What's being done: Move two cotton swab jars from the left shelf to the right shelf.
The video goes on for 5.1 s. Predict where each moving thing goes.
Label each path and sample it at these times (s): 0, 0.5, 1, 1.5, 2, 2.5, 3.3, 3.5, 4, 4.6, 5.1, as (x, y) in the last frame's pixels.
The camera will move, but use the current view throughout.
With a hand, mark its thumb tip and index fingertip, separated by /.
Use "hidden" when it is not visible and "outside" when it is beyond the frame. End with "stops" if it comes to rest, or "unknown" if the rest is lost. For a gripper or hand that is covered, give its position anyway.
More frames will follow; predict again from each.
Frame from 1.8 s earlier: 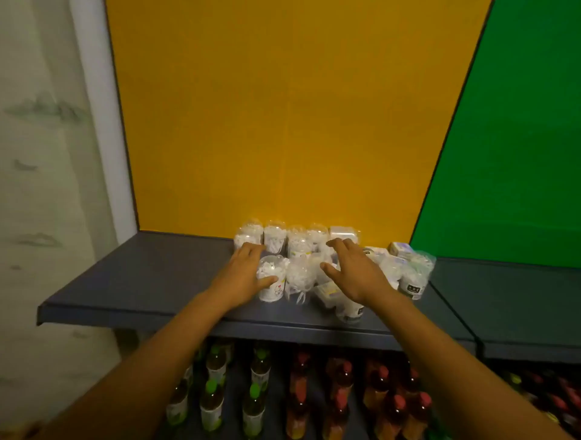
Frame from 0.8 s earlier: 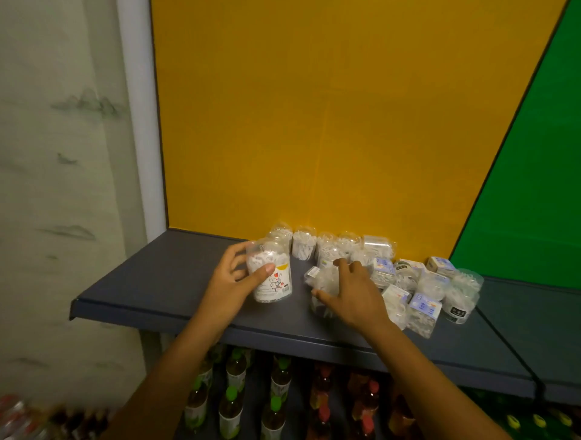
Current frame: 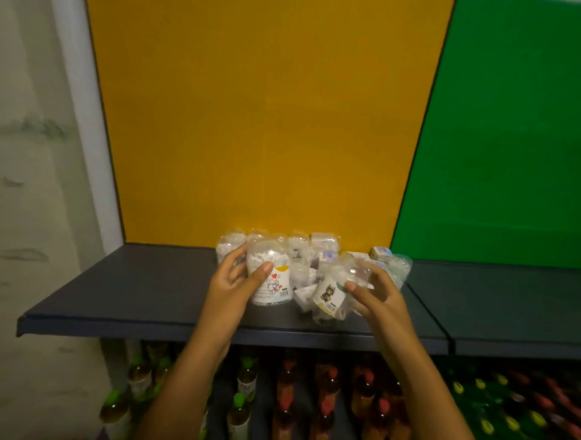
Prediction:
clear swab jar with heart cartoon label: (270, 273) (447, 308) (489, 281) (456, 252) (441, 253) (430, 255) stops
clear swab jar with dark cat label: (340, 287) (536, 325) (556, 295) (503, 258) (477, 251) (467, 251) (455, 257) stops
left hand: (271, 268)/(257, 240) (453, 302)/(429, 271) (499, 276)/(477, 252) (463, 246)/(446, 233) (448, 250)/(435, 237) (437, 256)/(425, 241) (445, 262)/(431, 247) (445, 256)/(433, 240) (411, 276)/(395, 256) (319, 292)/(303, 268) (249, 252)/(237, 233)
right hand: (345, 283)/(354, 261) (558, 320)/(553, 293) (578, 290)/(580, 264) (515, 250)/(512, 235) (482, 246)/(483, 233) (471, 248)/(474, 235) (461, 256)/(463, 243) (468, 249)/(471, 233) (436, 267)/(433, 245) (350, 272)/(347, 248) (280, 237)/(281, 219)

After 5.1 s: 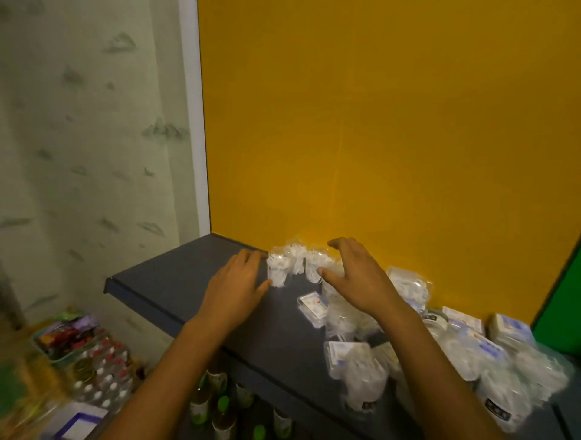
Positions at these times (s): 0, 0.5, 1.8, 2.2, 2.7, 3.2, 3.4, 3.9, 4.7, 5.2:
clear swab jar with yellow-white cartoon label: (279, 268) (280, 268) (260, 242) (260, 238) (313, 256) (474, 382) (570, 424) outside outside outside
clear swab jar with yellow-white cartoon label: (317, 266) (317, 266) (315, 263) (313, 250) (390, 276) outside outside outside outside outside
left hand: (272, 275)/(266, 249) (275, 261)/(271, 235) (251, 233)/(252, 212) (261, 232)/(254, 209) (314, 254)/(304, 218) (504, 422)/(481, 322) outside outside outside outside
right hand: (318, 266)/(328, 242) (311, 253)/(322, 234) (304, 263)/(318, 239) (302, 250)/(318, 226) (374, 279)/(389, 238) outside outside outside outside outside

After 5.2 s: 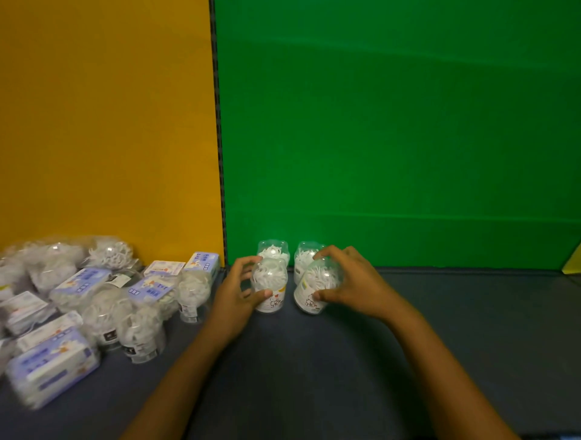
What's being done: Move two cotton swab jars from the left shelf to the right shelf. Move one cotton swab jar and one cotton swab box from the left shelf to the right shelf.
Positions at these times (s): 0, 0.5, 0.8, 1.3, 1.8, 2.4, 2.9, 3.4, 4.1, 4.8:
clear swab jar with black label: outside outside outside outside outside outside outside outside outside (258, 370)
blue and white cotton swab box: (53, 366) (53, 366) (53, 366) (53, 366) (53, 366) (53, 366) (53, 366) (47, 369) (29, 371) (358, 357)
left hand: (271, 292)/(262, 261) (273, 289)/(255, 251) (266, 280)/(253, 252) (245, 286)/(234, 256) (96, 338)/(91, 293) outside outside outside outside (270, 387)/(237, 315)
right hand: (315, 295)/(316, 256) (313, 291)/(316, 249) (308, 292)/(310, 253) (300, 286)/(306, 247) (178, 317)/(201, 271) (53, 353)/(83, 299) (5, 367)/(19, 318) (45, 369)/(16, 330) outside/(8, 349) (362, 402)/(362, 328)

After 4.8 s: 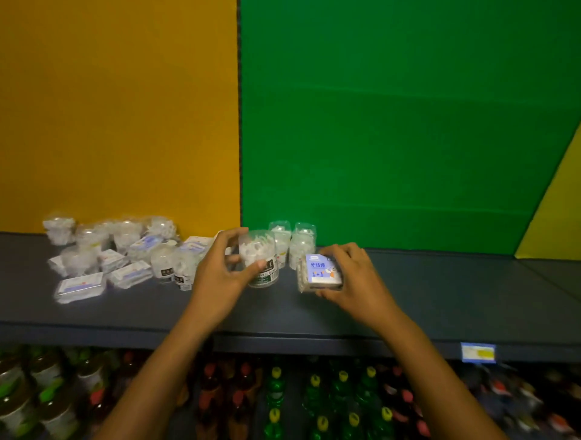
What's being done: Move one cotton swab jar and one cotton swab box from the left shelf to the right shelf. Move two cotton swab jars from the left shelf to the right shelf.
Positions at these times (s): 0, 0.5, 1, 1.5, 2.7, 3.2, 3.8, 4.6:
clear swab jar with black label: (259, 259) (349, 256) (358, 234) (359, 242) stops
blue and white cotton swab box: (320, 273) (399, 274) (395, 243) (394, 243) (446, 254) (438, 254) (427, 252) (427, 252)
left hand: (264, 260)/(249, 229) (359, 260)/(346, 230) (363, 237)/(355, 216) (364, 246)/(358, 228) (430, 243)/(418, 229) (436, 248)/(423, 234) (424, 247)/(410, 232) (253, 278)/(232, 257)
right hand: (318, 292)/(319, 252) (399, 289)/(404, 253) (396, 252)/(398, 223) (397, 248)/(398, 224) (454, 259)/(452, 236) (449, 258)/(448, 240) (440, 250)/(440, 232) (282, 263)/(280, 239)

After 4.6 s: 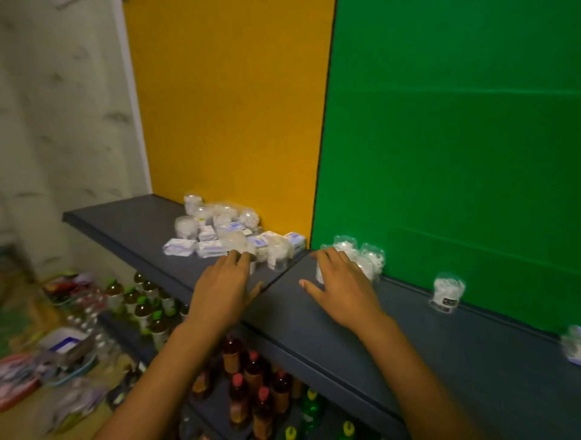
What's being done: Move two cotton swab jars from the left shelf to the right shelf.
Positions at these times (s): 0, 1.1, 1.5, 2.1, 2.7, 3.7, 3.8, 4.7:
clear swab jar with heart cartoon label: hidden (202, 215) (202, 215) (202, 215) (202, 214) (189, 199) (188, 198) (189, 208)
clear swab jar with black label: hidden (217, 216) (217, 216) (217, 216) (217, 216) (216, 215) (216, 215) (224, 229)
left hand: (265, 280)/(255, 254) (159, 223)/(150, 207) (164, 213)/(161, 201) (187, 206)/(189, 195) (195, 214)/(203, 203) (184, 194)/(186, 187) (183, 194)/(185, 187) (181, 201)/(191, 189)
right hand: (300, 276)/(312, 252) (194, 210)/(202, 197) (195, 204)/(203, 191) (206, 208)/(217, 199) (213, 199)/(221, 195) (204, 216)/(220, 206) (204, 217)/(218, 206) (220, 224)/(229, 205)

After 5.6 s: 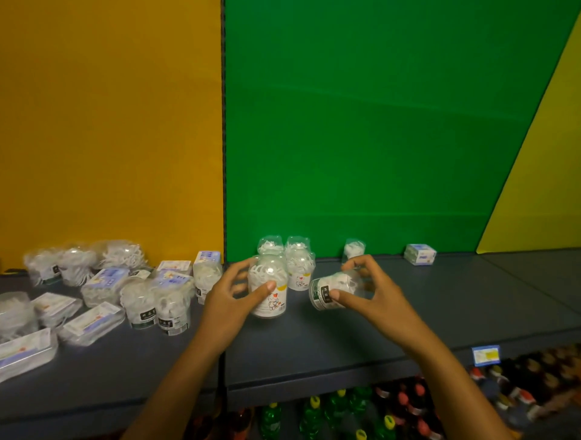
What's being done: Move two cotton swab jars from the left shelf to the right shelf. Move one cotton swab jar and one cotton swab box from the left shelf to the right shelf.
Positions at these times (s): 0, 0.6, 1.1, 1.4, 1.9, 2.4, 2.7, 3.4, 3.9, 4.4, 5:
clear swab jar with black label: (334, 290) (320, 265) (359, 251) (400, 242) (392, 246) (391, 245) (397, 249) (419, 266) hidden hidden hidden
left hand: (274, 284)/(261, 258) (276, 295)/(264, 267) (312, 252)/(302, 231) (357, 246)/(349, 226) (362, 249)/(354, 232) (357, 249)/(349, 234) (350, 247)/(339, 228) (217, 338)/(196, 303) (23, 415)/outside outside outside
right hand: (333, 292)/(344, 270) (320, 268)/(332, 249) (355, 255)/(358, 234) (391, 244)/(394, 223) (378, 250)/(378, 234) (373, 245)/(372, 230) (367, 236)/(366, 218) (261, 311)/(258, 270) (108, 350)/(111, 299) (1, 302)/(15, 264) (34, 285)/(47, 256)

